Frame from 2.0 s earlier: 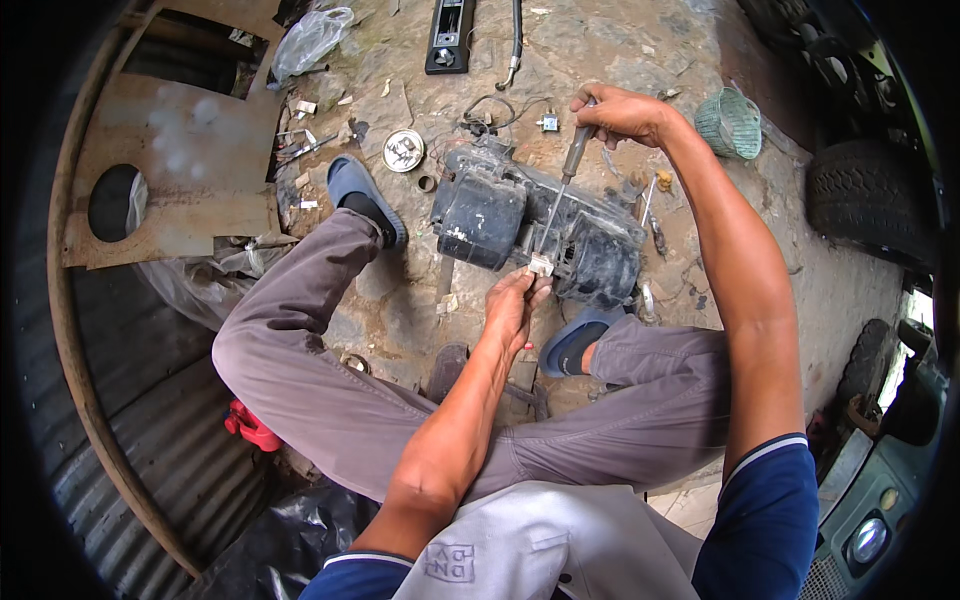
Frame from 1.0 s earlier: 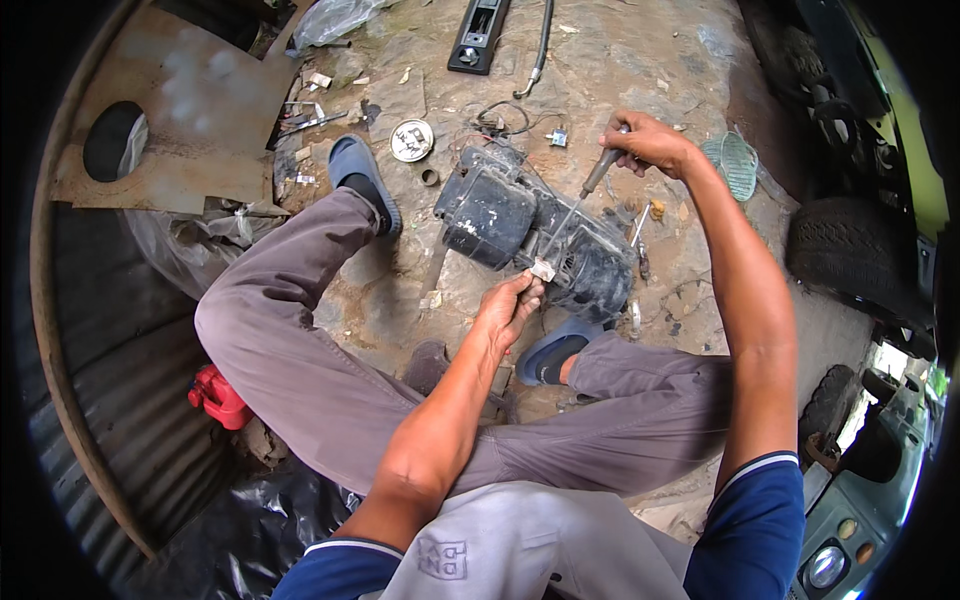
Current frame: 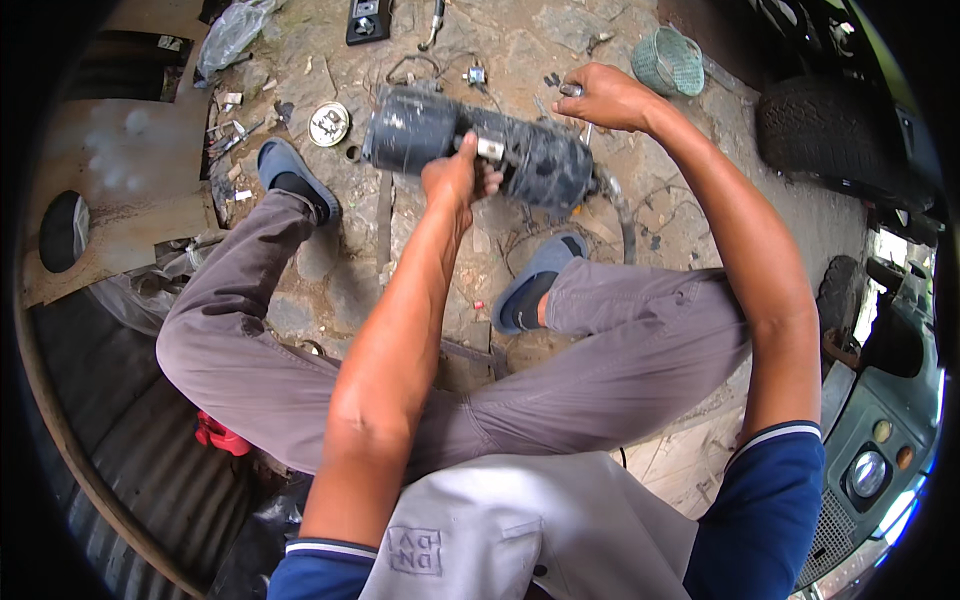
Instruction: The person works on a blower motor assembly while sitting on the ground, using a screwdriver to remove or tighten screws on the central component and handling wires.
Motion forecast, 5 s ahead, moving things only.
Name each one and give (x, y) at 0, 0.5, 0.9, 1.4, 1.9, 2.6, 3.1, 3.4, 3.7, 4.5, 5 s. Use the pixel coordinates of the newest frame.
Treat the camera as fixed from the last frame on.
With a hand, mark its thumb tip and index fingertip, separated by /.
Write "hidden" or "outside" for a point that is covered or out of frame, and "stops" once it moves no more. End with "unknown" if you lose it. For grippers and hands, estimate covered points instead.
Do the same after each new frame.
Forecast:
black blower motor assembly: (480, 145) (487, 130) (486, 130) (473, 126) (472, 130) (469, 131) (469, 131) (481, 128) (481, 129) (474, 128) (482, 147)
long dark-handled screwdriver: (578, 102) (581, 242) (567, 252) (564, 251) (540, 219) (514, 122) (513, 128) (525, 97) (519, 111) (495, 116) (576, 70)
left hand: (475, 133)/(486, 159) (483, 109)/(490, 141) (481, 115)/(486, 162) (462, 139)/(460, 101) (427, 107)/(424, 95) (492, 154)/(498, 165) (513, 166)/(510, 165) (465, 129)/(464, 97) (476, 137)/(482, 104) (482, 133)/(479, 115) (461, 185)/(469, 161)
right hand: (561, 100)/(578, 97) (527, 235)/(525, 231) (511, 210)/(515, 199) (506, 220)/(513, 210) (494, 219)/(502, 220) (487, 135)/(498, 125) (506, 135)/(513, 128) (521, 95)/(535, 90) (508, 110)/(522, 100) (494, 125)/(501, 104) outside/(594, 1)

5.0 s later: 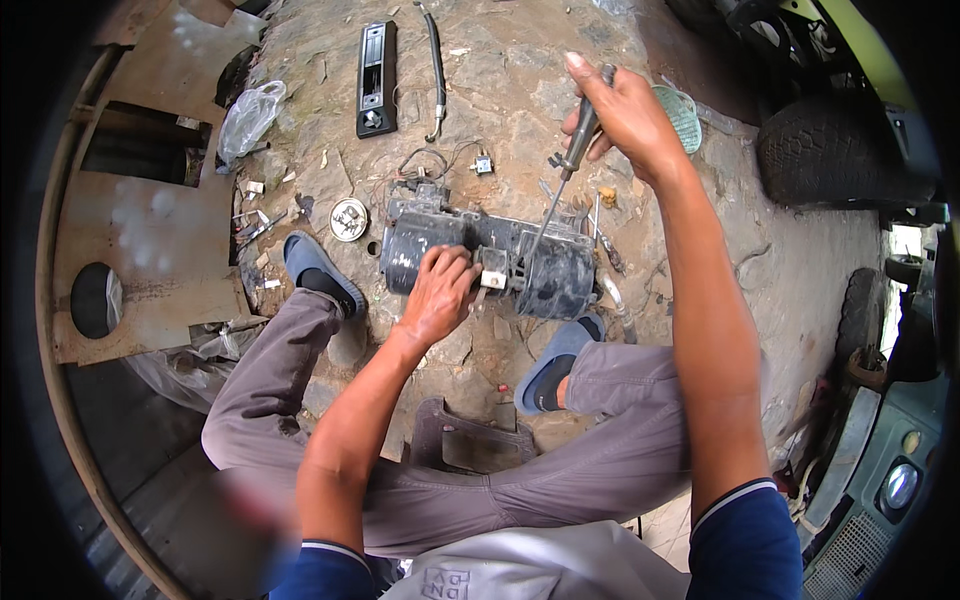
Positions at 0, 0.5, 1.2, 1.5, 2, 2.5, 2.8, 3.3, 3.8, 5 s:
long dark-handled screwdriver: (566, 175) (514, 214) (504, 214) (502, 216) (507, 216) (502, 214) (497, 215) (503, 214) stops
left hand: (473, 288)/(479, 265) (467, 314)/(474, 291) (466, 316)/(473, 293) (465, 317)/(473, 293) (463, 318)/(473, 293) (464, 319)/(472, 294) (465, 316)/(473, 294) (466, 315)/(474, 292) stops
right hand: (567, 61)/(577, 94) (515, 128)/(522, 156) (499, 129)/(510, 159) (498, 132)/(510, 161) (505, 137)/(514, 163) (499, 136)/(511, 168) (492, 142)/(515, 170) (506, 140)/(514, 160) (497, 146)/(518, 167) (508, 138)/(509, 154)

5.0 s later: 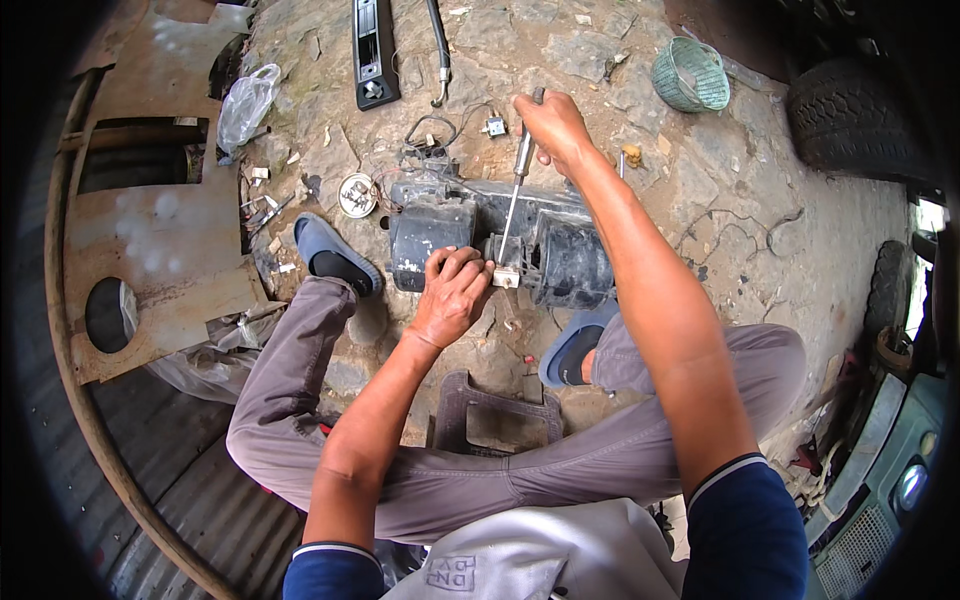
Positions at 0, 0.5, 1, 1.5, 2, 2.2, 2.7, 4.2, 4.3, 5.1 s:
long dark-handled screwdriver: (519, 178) (508, 177) (508, 179) (514, 178) (499, 177) (508, 176) stops
small metal pliers: (513, 304) (513, 304) (513, 304) (513, 304) (513, 304) (513, 304) (513, 304) (493, 318) stops
left hand: (488, 286)/(491, 265) (489, 286)/(492, 265) (488, 284)/(491, 264) (488, 283)/(490, 266) (488, 286)/(490, 265) (490, 285)/(492, 264) (490, 284)/(492, 266) (490, 289)/(501, 283) stops
right hand: (516, 100)/(520, 117) (513, 87)/(507, 99) (518, 89)/(508, 96) (533, 90)/(522, 98) (511, 79)/(499, 94) (519, 82)/(513, 103) (547, 89)/(528, 101) (545, 92)/(527, 101) (545, 92)/(526, 102) (531, 90)/(511, 99)

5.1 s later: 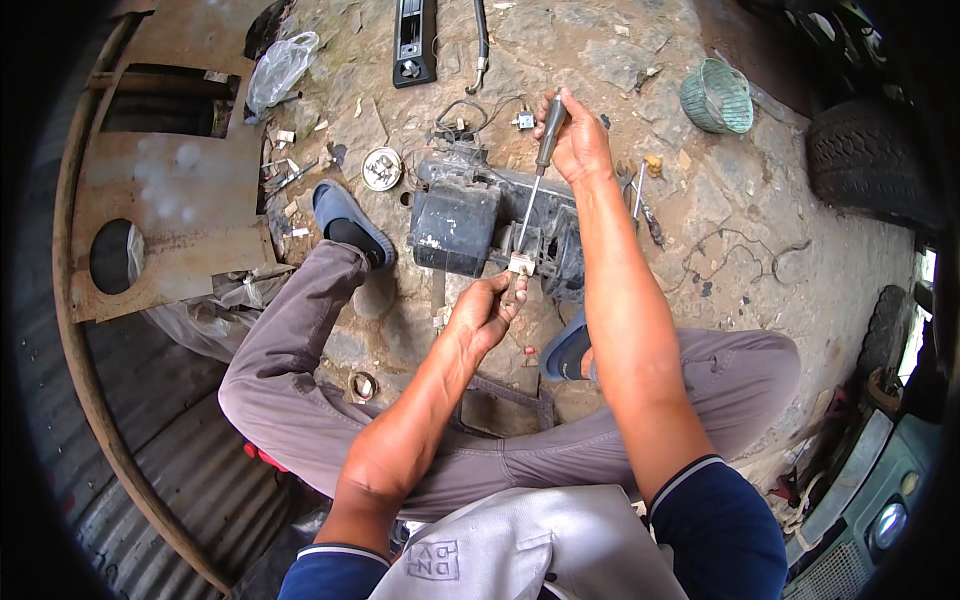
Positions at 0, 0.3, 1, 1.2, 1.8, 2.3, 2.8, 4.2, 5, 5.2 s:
long dark-handled screwdriver: (540, 171) (539, 171) (536, 169) (565, 142) (545, 215) (535, 220) (534, 222) (527, 233) (655, 269) (674, 287)
left hand: (505, 275)/(514, 272) (506, 276)/(515, 273) (511, 276)/(523, 275) (515, 274)/(527, 273) (518, 263)/(532, 260) (521, 264)/(537, 262) (517, 266)/(534, 262) (514, 263)/(530, 269) (495, 266)/(508, 278) (514, 261)/(512, 278)
right hand: (568, 89)/(547, 95) (573, 95)/(556, 106) (529, 77)/(535, 95) (541, 64)/(554, 81) (531, 237)/(548, 213) (525, 246)/(541, 237) (527, 249)/(537, 233) (519, 249)/(527, 240) (627, 259)/(638, 270) (624, 263)/(632, 271)

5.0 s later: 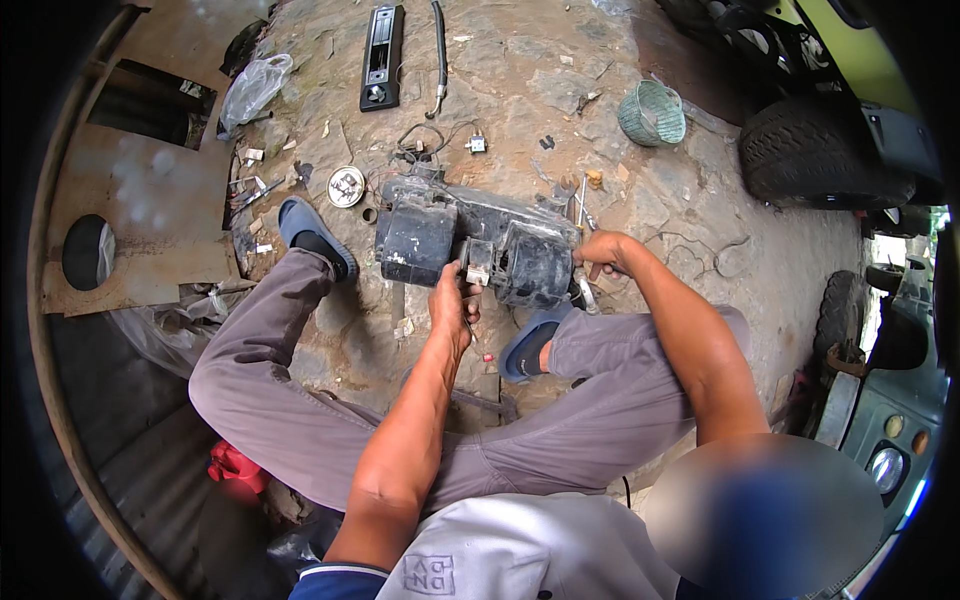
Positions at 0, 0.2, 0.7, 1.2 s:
black blower motor assembly: (480, 244) (480, 242) (474, 209) (465, 170)
long dark-handled screwdriver: (603, 265) (622, 280) (634, 256) (589, 199)
left hand: (457, 267)/(469, 278) (474, 261)/(473, 278) (463, 221)/(467, 235) (460, 206)/(466, 218)
right hand: (577, 258)/(587, 268) (574, 262)/(581, 269) (575, 211)/(592, 222) (562, 174)/(567, 175)

